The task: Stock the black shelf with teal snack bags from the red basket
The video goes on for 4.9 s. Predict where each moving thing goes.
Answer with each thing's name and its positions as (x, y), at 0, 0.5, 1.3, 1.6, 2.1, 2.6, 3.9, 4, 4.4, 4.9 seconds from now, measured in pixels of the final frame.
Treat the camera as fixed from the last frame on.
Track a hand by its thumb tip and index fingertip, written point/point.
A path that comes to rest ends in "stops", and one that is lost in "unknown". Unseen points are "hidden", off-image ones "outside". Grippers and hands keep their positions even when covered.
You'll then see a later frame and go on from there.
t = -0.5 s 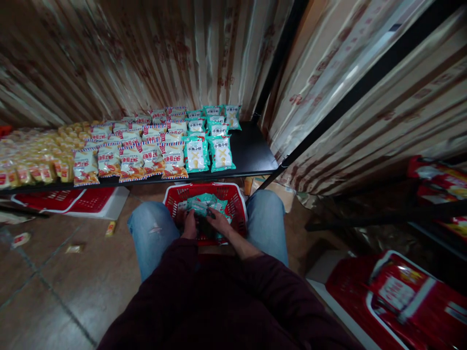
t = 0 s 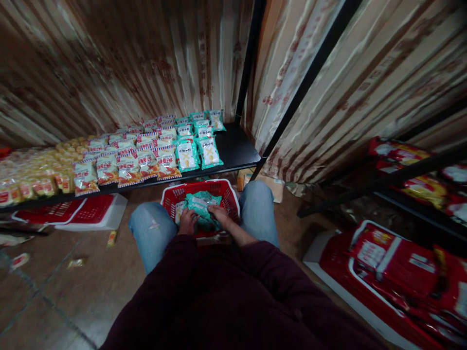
teal snack bag: (200, 207) (206, 208) (211, 211) (209, 210) (203, 206) (205, 206) (205, 202) (205, 202) (201, 204) (201, 208)
left hand: (195, 209)/(191, 207) (203, 218)/(203, 209) (204, 218)/(205, 210) (204, 212)/(201, 207) (206, 214)/(197, 201) (205, 216)/(201, 204) (210, 206)/(202, 200) (209, 206)/(204, 200) (209, 210)/(203, 203) (204, 212)/(203, 206)
right hand: (208, 208)/(206, 208) (220, 200)/(213, 205) (216, 207)/(216, 202) (215, 209)/(214, 201) (210, 209)/(211, 202) (210, 208)/(211, 200) unknown

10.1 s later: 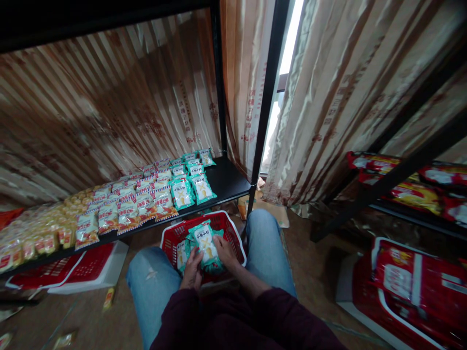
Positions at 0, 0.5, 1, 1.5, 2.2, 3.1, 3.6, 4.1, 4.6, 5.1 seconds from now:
teal snack bag: (205, 242) (205, 241) (208, 242) (211, 236) (215, 227) (218, 222) (221, 213) (227, 199) (227, 185) (224, 174)
left hand: (203, 251)/(198, 244) (203, 241)/(201, 238) (207, 244)/(203, 239) (211, 237)/(209, 235) (216, 226)/(216, 228) (215, 220)/(217, 225) (218, 208)/(219, 211) (221, 203)/(220, 201) (225, 197)/(219, 191) (225, 186)/(220, 181)
right hand: (215, 237)/(211, 244) (216, 235)/(212, 243) (217, 233)/(213, 240) (217, 229)/(215, 235) (224, 223)/(220, 225) (224, 221)/(222, 223) (229, 218)/(231, 212) (233, 203)/(235, 199) (232, 187)/(234, 184) (229, 176)/(230, 172)

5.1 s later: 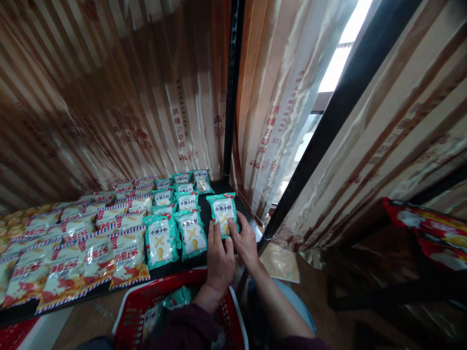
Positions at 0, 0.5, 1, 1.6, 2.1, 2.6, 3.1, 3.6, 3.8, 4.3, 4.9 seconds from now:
teal snack bag: (224, 214) (216, 199) (212, 192) (208, 191) (207, 191) stops
left hand: (226, 237)/(218, 223) (222, 219)/(217, 208) (220, 205)/(216, 200) (215, 199)/(213, 196) (213, 201)/(211, 198) (212, 202)/(210, 197) (213, 203)/(212, 198) (215, 205)/(212, 199) (215, 205)/(213, 199) (219, 210)/(215, 203) (229, 239)/(226, 229)
right hand: (231, 220)/(233, 211) (223, 203)/(223, 196) (219, 196)/(221, 189) (214, 198)/(214, 188) (214, 200)/(212, 189) (213, 201)/(212, 189) (213, 201)/(212, 189) (214, 202)/(212, 189) (214, 203)/(211, 190) (216, 205)/(215, 191) (231, 234)/(224, 217)

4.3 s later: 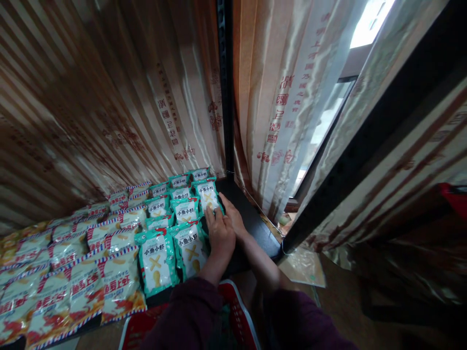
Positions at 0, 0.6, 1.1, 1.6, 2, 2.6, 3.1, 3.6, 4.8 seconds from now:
left hand: (223, 217)/(218, 208) (238, 256)/(234, 240) (227, 341)/(228, 310) outside outside outside/(183, 338) outside/(182, 346) outside outside
right hand: (219, 211)/(217, 194) (239, 248)/(230, 226) (229, 320)/(218, 291) outside outside outside/(198, 344) outside/(197, 348) outside outside

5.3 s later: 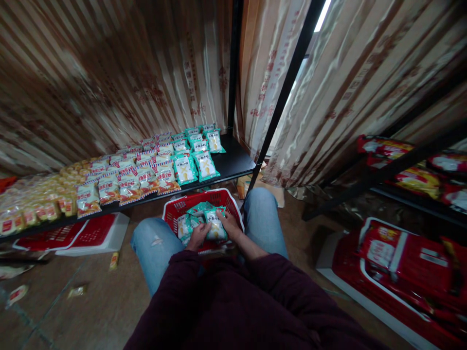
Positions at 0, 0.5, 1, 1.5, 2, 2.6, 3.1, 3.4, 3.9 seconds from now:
teal snack bag: (215, 225) (210, 224) (207, 219) (206, 220) (201, 219) (206, 212) (205, 215) (202, 216) (199, 218)
left hand: (213, 223)/(212, 225) (205, 219)/(204, 220) (205, 219)/(204, 218) (206, 220)/(205, 218) (199, 217)/(200, 217) (195, 219)/(196, 218) (202, 219)/(202, 219) stops

